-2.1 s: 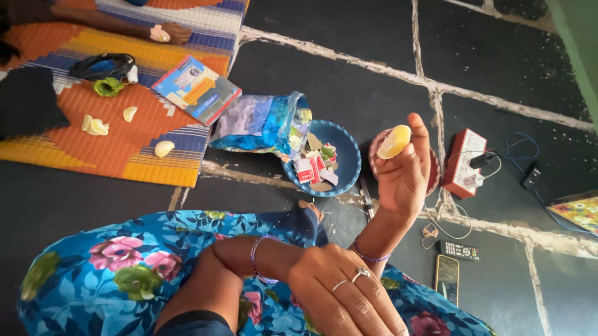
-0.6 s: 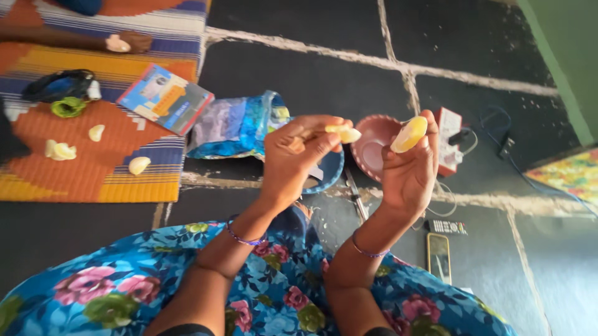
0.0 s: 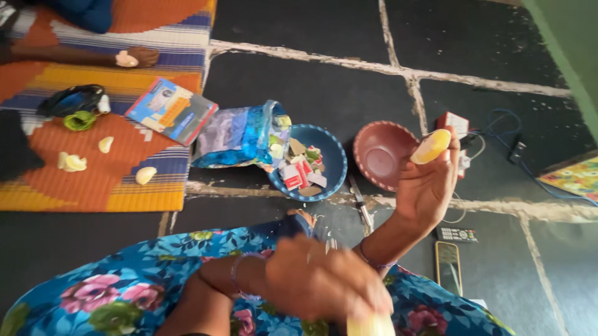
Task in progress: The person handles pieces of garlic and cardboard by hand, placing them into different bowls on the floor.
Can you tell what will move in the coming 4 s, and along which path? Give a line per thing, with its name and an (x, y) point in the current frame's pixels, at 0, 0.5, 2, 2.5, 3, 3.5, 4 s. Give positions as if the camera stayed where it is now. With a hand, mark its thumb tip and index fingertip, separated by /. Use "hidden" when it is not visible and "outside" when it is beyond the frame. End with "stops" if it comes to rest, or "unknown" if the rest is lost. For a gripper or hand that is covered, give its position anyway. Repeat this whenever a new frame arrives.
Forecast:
yellow peeled fruit segment: (431, 147) (428, 145) (431, 146) (342, 166) hidden hidden hidden
left hand: (358, 287)/(365, 288) outside (344, 326)/(347, 323) (309, 181)/(300, 159) (247, 139)/(238, 133) (278, 110)/(275, 100) (290, 127)/(287, 120)
right hand: (448, 158)/(454, 128) (444, 155)/(451, 123) (450, 154)/(454, 125) (357, 165)/(357, 145) (223, 194)/(221, 177) (281, 172)/(282, 162) (315, 171)/(319, 163)

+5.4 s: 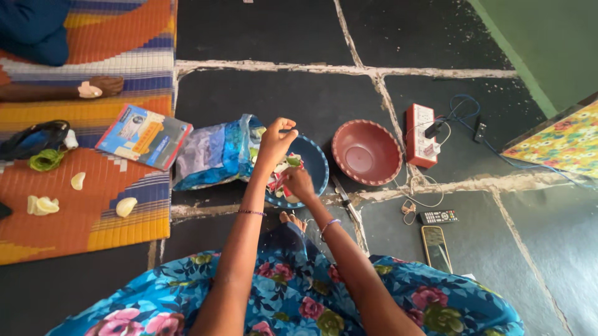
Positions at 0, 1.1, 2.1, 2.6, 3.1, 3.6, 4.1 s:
left hand: (295, 132)/(292, 124) (310, 122)/(300, 113) (309, 120)/(308, 115) (310, 119)/(311, 112) (306, 116)/(301, 111) (305, 116)/(306, 113) (309, 116)/(309, 119)
right hand: (281, 181)/(280, 174) (306, 143)/(317, 119) (305, 150)/(314, 129) (305, 148)/(311, 131) (306, 149)/(308, 135) (322, 135)/(316, 130) (325, 136)/(323, 129)

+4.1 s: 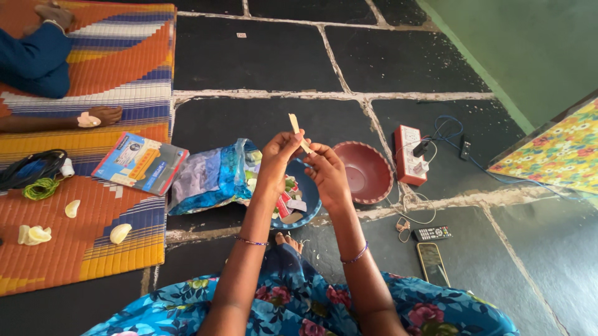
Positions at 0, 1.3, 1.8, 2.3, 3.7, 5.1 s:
brown cardboard piece: hidden hidden hidden hidden (270, 187) (295, 168)
left hand: (298, 136)/(299, 138) (314, 150)/(315, 146) (307, 148)/(305, 139) (288, 144)/(290, 136) (257, 137)/(260, 133) (293, 151)/(293, 153)
right hand: (314, 154)/(312, 148) (323, 151)/(322, 145) (319, 150)/(318, 144) (315, 152)/(311, 144) (278, 189)/(277, 182) (296, 157)/(300, 153)

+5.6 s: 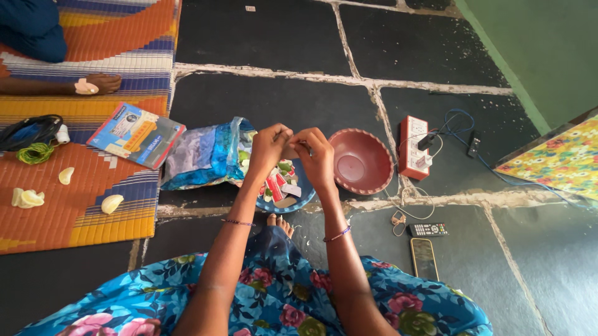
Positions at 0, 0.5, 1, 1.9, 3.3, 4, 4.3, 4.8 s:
brown cardboard piece: (291, 149) (273, 136) (263, 126) (302, 138) (304, 142) (302, 145) (298, 144) (281, 133)
left hand: (290, 131)/(290, 135) (269, 119)/(273, 123) (249, 110)/(254, 116) (293, 128)/(297, 124) (299, 134)/(295, 131) (301, 135)/(299, 133) (300, 133)/(296, 132) (274, 125)/(268, 117)
right hand: (294, 144)/(294, 140) (293, 145)/(293, 142) (304, 137)/(306, 136) (312, 137)/(315, 137) (313, 136)/(317, 135) (310, 137)/(312, 133) (309, 137)/(308, 133) (299, 171)/(307, 162)

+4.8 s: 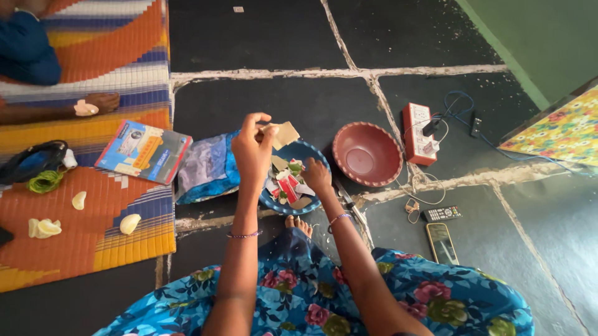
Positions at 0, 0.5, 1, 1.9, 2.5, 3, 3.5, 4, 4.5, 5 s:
brown cardboard piece: (283, 134) (283, 136) (292, 140) (298, 145) (305, 147) (309, 147) (309, 151) (308, 153) (306, 154) (299, 152)
white and red printed card piece: (306, 189) hidden hidden (312, 137) (307, 135) (305, 138) (305, 141) (304, 140) (305, 141) (299, 140)
left hand: (275, 128)/(268, 120) (273, 128)/(268, 122) (283, 131)/(278, 125) (295, 133)/(293, 125) (303, 131)/(302, 128) (299, 134)/(298, 127) (298, 139)/(298, 122) (295, 140)/(302, 124) (294, 142)/(303, 125) (285, 141)/(295, 123)
right hand: (302, 170)/(309, 160) (302, 190)/(303, 183) (304, 167)/(303, 166) (321, 135)/(325, 131) (311, 139)/(315, 134) (334, 135)/(328, 127) (322, 141)/(319, 133) (320, 142)/(316, 135) (317, 144)/(314, 137) (309, 146)/(306, 135)

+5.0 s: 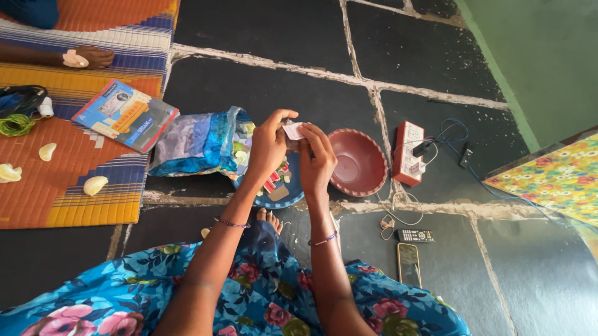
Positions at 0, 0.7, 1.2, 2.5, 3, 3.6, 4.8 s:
white and red printed card piece: (294, 131) (285, 126) (311, 128) (307, 127) (307, 126) (294, 147) hidden
left hand: (281, 129)/(294, 113) (276, 122)/(284, 107) (293, 118)/(298, 114) (310, 135)/(298, 104) (297, 136)/(293, 133) (261, 109)/(262, 103) (270, 122)/(270, 116)
right hand: (304, 139)/(302, 128) (286, 149)/(291, 126) (318, 134)/(317, 126) (303, 141)/(300, 133) (305, 138)/(303, 136) (298, 157)/(304, 151) (293, 171)/(290, 165)

